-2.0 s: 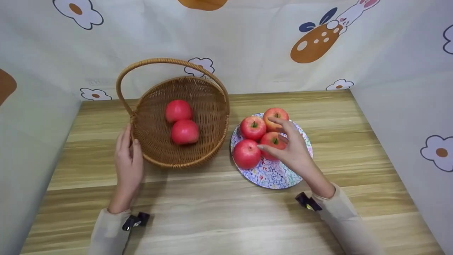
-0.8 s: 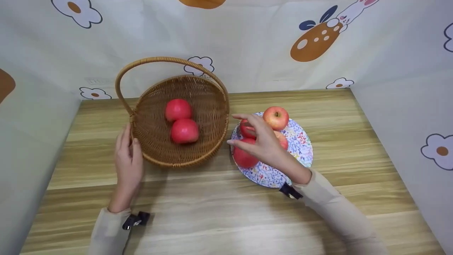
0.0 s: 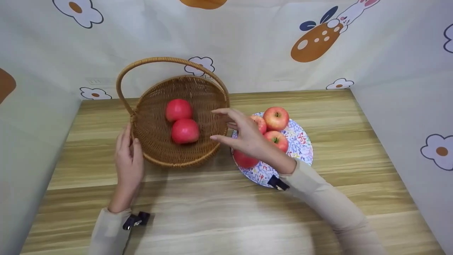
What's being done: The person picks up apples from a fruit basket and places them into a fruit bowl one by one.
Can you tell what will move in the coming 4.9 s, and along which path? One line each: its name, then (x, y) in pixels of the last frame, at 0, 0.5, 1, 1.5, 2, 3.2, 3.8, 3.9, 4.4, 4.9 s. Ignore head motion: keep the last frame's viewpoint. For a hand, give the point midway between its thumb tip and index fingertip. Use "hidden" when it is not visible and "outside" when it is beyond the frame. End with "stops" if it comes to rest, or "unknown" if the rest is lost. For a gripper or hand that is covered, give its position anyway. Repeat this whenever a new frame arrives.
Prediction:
right hand: (210, 126) (198, 127) (190, 128) (184, 129) (183, 131) (181, 140) (180, 142) (179, 142) (180, 140) (180, 136)

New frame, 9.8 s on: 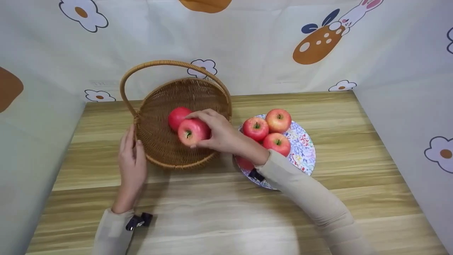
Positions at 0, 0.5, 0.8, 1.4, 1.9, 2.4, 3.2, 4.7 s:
red apple: (193, 132) (196, 133) (198, 134) (202, 137) (207, 139) (211, 139) (224, 140) (251, 138)
right hand: (186, 134) (190, 135) (191, 136) (196, 140) (201, 141) (206, 142) (220, 144) (248, 139)

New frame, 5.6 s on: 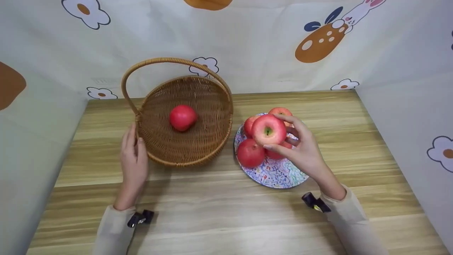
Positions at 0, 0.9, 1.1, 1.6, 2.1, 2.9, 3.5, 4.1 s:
red apple: (269, 131) (289, 125) (293, 125) (299, 125) (303, 125) (305, 126) (304, 129) (303, 133)
right hand: (267, 133) (289, 128) (292, 127) (299, 127) (304, 127) (306, 127) (305, 128) (305, 133)

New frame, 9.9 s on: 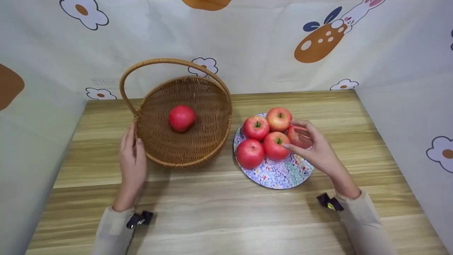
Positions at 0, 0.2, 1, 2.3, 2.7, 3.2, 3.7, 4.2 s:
right hand: (285, 137) (283, 137) (271, 138) (245, 137) (239, 137) (230, 133) (222, 128) (213, 126)

